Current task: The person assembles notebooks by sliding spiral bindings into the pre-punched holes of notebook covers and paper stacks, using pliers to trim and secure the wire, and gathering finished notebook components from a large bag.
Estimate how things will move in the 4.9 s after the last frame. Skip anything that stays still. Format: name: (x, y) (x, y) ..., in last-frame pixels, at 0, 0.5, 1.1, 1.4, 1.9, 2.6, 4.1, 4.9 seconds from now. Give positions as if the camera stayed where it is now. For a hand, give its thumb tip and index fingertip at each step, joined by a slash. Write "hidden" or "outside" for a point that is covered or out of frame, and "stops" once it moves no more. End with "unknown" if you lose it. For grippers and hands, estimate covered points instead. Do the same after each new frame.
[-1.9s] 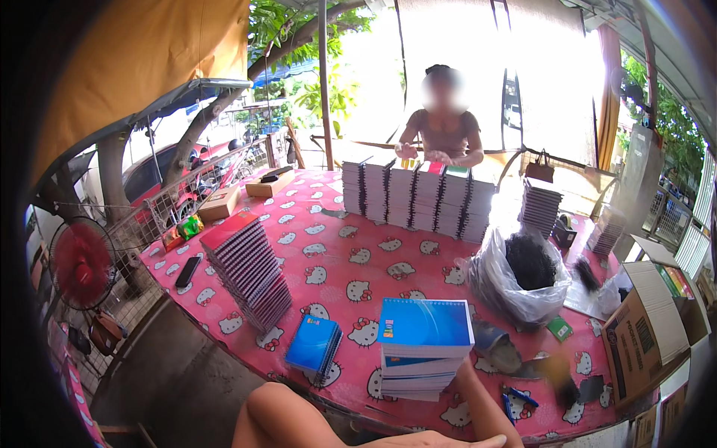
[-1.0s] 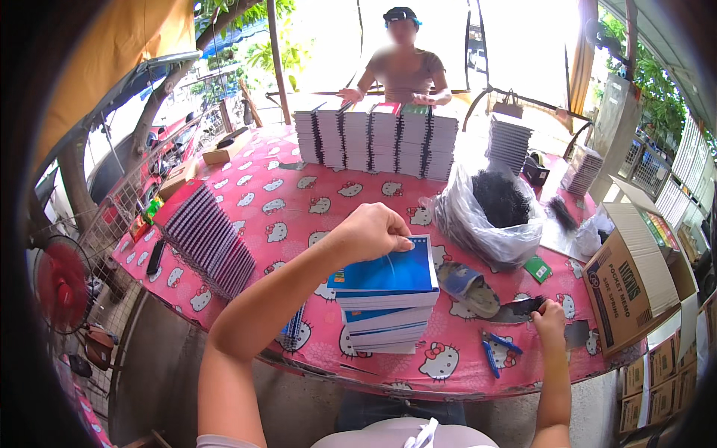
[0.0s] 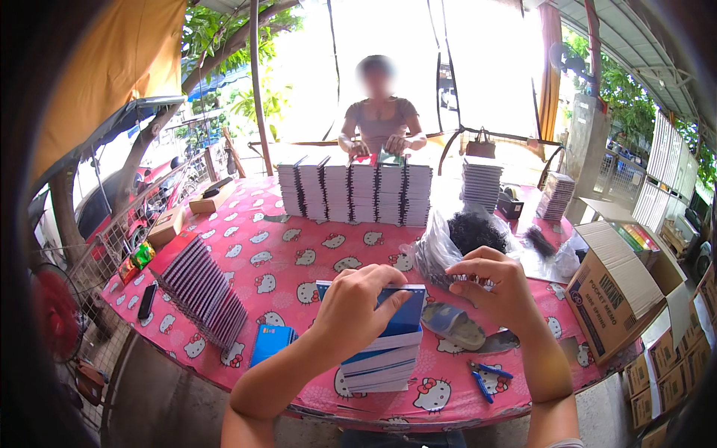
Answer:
blue notebook: (392, 307) (388, 310) (388, 314) (388, 313) (392, 309) (382, 306) (373, 319) (270, 351)
blue and gray sandal: (453, 325) (453, 325) (453, 325) (453, 325) (451, 318) (458, 223) (447, 324) (447, 324)
blue-handled pliers: (485, 377) (485, 377) (485, 377) (485, 377) (485, 377) (485, 377) (414, 372) (483, 376)
black spiral coil: (468, 279) (446, 283) (416, 291) (412, 293) (434, 296) (395, 283) (384, 326) (285, 354)
left hand: (408, 294)/(403, 280) (404, 298)/(403, 283) (397, 301)/(390, 287) (395, 303)/(389, 288) (398, 296)/(390, 275) (376, 284)/(365, 257) (392, 354)/(386, 347) (246, 361)/(246, 366)
right hand: (455, 287)/(449, 268) (439, 292)/(432, 285) (417, 289)/(424, 284) (414, 284)/(419, 285) (457, 338)/(467, 318) (442, 256)/(430, 229) (418, 384)/(421, 356) (414, 411)/(417, 389)

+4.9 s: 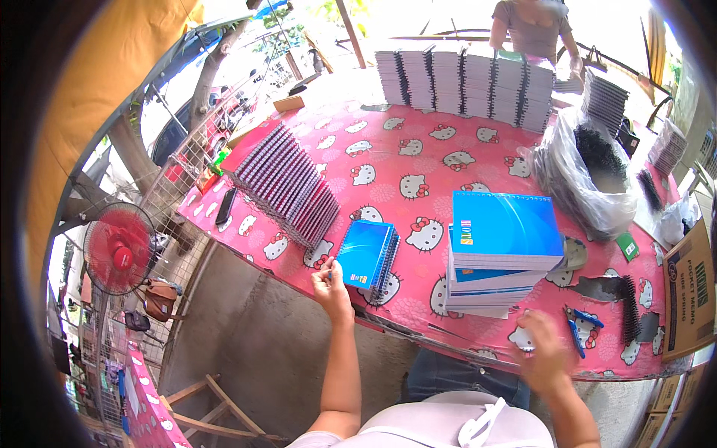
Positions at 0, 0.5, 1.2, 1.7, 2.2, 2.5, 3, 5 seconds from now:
blue notebook: (506, 226) (506, 226) (506, 226) (513, 198) (505, 197) (494, 173) (542, 218) (535, 225)
black spiral coil: hidden hidden hidden hidden hidden hidden (602, 203) (571, 199)
left hand: (334, 264)/(332, 270) (326, 236)/(352, 232) (454, 181)/(460, 158) (542, 194)/(529, 174) (562, 181)/(550, 165) (565, 169)/(557, 163) (555, 199)/(544, 183) (547, 206)/(542, 188)
right hand: (505, 347)/(517, 323) (372, 270)/(400, 248) (583, 230)/(592, 208) (573, 186)/(572, 168) (570, 162)/(565, 148) (593, 164)/(587, 152) (589, 208)/(588, 182) (565, 201)/(577, 187)

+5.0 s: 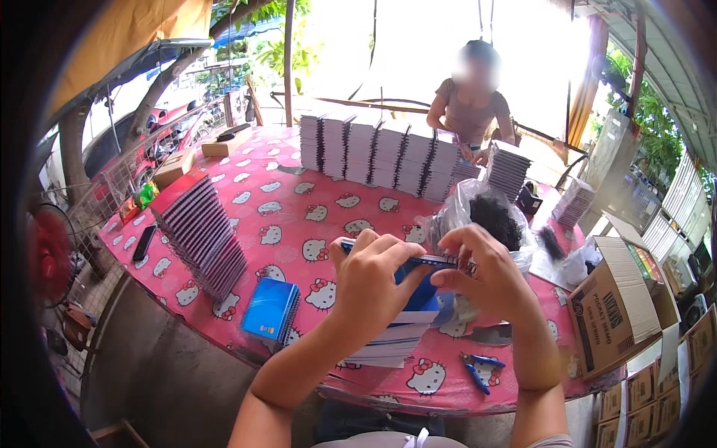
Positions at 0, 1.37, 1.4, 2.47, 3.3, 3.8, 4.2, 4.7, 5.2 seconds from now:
blue notebook: (412, 286) (402, 281) (403, 279) (397, 274) (389, 288) (251, 243) (270, 308) stops
blue and gray sandal: (457, 310) (464, 219) (437, 223) (454, 317) stops
blue-handled pliers: (478, 368) (478, 368) (478, 368) (473, 366) (433, 354) (458, 361) (457, 367) stops
black spiral coil: (446, 262) (426, 257) (420, 254) (412, 242) (417, 291) (266, 238) (289, 310) (289, 310) hidden
left hand: (424, 269)/(419, 254) (386, 253)/(378, 232) (383, 253)/(376, 230) (390, 245)/(383, 229) (402, 335)/(407, 324) (250, 244)/(242, 239) (302, 267)/(299, 266) (305, 258)/(306, 253) (231, 292)/(237, 278)
right hand: (440, 265)/(452, 252) (464, 236)/(458, 211) (464, 231)/(455, 208) (468, 374)/(487, 352) (424, 367)/(430, 342) (453, 368)/(465, 351) (530, 332)/(545, 323) (521, 338)/(543, 326) (337, 388)/(333, 371)

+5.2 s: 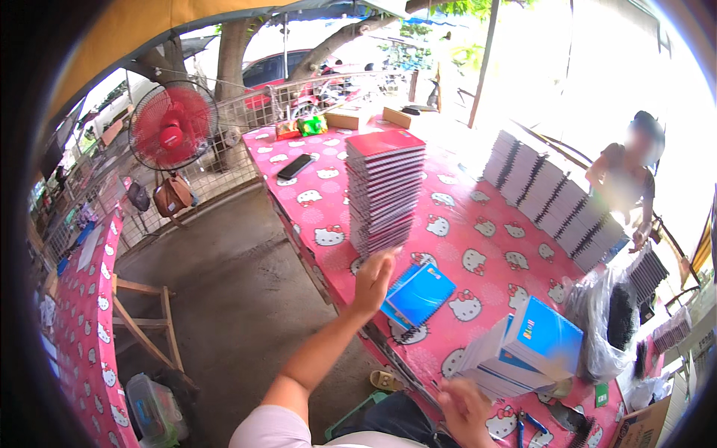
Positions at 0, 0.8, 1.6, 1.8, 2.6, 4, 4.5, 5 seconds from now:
blue notebook: (419, 295) (418, 293) (436, 296) stops
blue notebook: (547, 336) (547, 336) (547, 336) (547, 336) (583, 335) (578, 346) stops
black spiral coil: hidden hidden hidden hidden (600, 398) (606, 348) (600, 341) (611, 362)
left hand: (390, 262)/(398, 251) (368, 278)/(394, 285) (483, 253)/(493, 242) (563, 304)/(558, 295) (584, 312)/(583, 308) (588, 336)/(584, 322) (580, 337)/(583, 322) (580, 339)/(581, 325)
right hand: (438, 398)/(446, 381) (462, 273)/(445, 274) (592, 417)/(607, 426) (575, 428)/(585, 431) (596, 399)/(602, 391) (603, 342)/(607, 333) (595, 341)/(604, 334) (590, 338)/(600, 336)

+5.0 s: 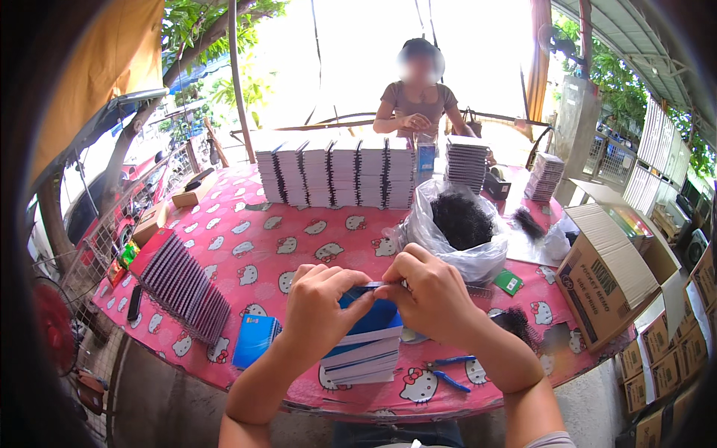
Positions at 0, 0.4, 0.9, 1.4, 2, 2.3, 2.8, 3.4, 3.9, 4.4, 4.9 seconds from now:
blue notebook: (367, 310) (370, 308) (376, 310) (349, 316) (356, 304) (358, 307) (348, 312) (304, 325) (292, 332) (289, 319) (322, 334)
blue and gray sandal: (412, 333) (412, 333) (412, 333) (426, 303) (514, 278) (467, 252) (394, 260) (354, 254) (345, 248) (428, 313) (428, 313)
blue-handled pliers: (448, 371) (448, 371) (448, 371) (448, 371) (448, 371) (448, 371) (448, 371) (448, 371) (448, 371) (446, 376) (390, 370)
black spiral coil: (431, 288) (433, 287) (431, 290) (399, 289) (428, 283) (432, 284) (396, 286) (358, 284) (355, 278) (365, 300) (376, 321)
left hand: (375, 294)/(363, 283) (377, 296)/(365, 288) (377, 296)/(366, 286) (366, 300)/(351, 284) (370, 291)/(343, 273) (376, 291)/(344, 275) (370, 296)/(344, 278) (322, 292)/(305, 261) (311, 292)/(302, 266) (356, 348)/(343, 343) (368, 359)/(360, 352)
right hand: (378, 288)/(392, 278) (424, 229)/(457, 160) (433, 299)/(439, 273) (436, 316)/(441, 289) (516, 296)/(521, 274) (482, 264)/(481, 247) (428, 261)/(415, 232) (403, 255)/(386, 229) (397, 244)/(386, 222) (440, 360)/(454, 330) (393, 384)/(397, 353)

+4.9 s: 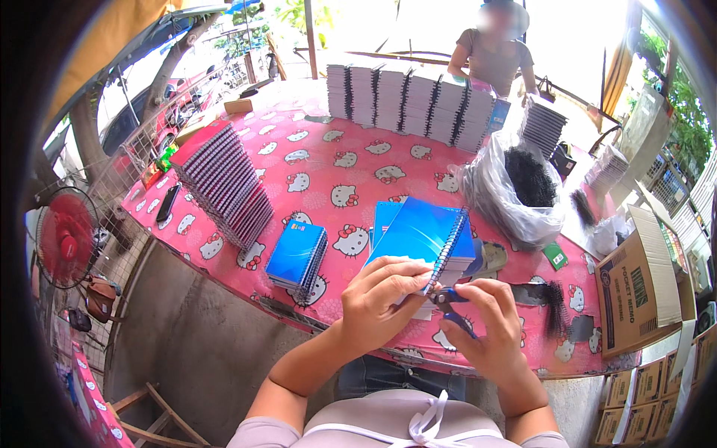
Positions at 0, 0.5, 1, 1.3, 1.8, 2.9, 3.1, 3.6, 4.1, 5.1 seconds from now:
blue notebook: (419, 241) (271, 217) (286, 249) (302, 242) stops
blue notebook: (385, 218) (385, 218) (385, 218) (385, 218) (385, 218) (445, 225) (444, 223) (448, 230) (441, 230) (455, 219)
blue and gray sandal: (487, 259) (487, 259) (487, 259) (487, 259) (487, 259) (487, 259) (487, 259) (487, 259) (487, 259) (505, 164)
blue-handled pliers: (454, 305) (473, 317) (478, 323) stops
black spiral coil: (448, 249) (282, 194) hidden hidden hidden hidden hidden hidden hidden hidden
black spiral coil: hidden hidden hidden (551, 290) (537, 258) (495, 210) (488, 206) (479, 213) (470, 216) (487, 203)
left hand: (426, 289)/(425, 278) (263, 241)/(258, 253) (272, 257)/(268, 254) (324, 252)/(289, 211) (426, 204)/(418, 185) (456, 208)/(459, 194) (457, 208)/(459, 193) (458, 217)/(453, 195) (459, 223)/(455, 207) (456, 204)/(448, 162)
right hand: (443, 323)/(460, 288) (461, 325)/(470, 304) (539, 295)/(561, 292) (550, 301)/(560, 298) (532, 262)/(534, 249) (491, 214)/(483, 204) (490, 204)/(485, 189) (477, 214)/(485, 197) (486, 200)/(488, 202) (517, 185)/(510, 158)

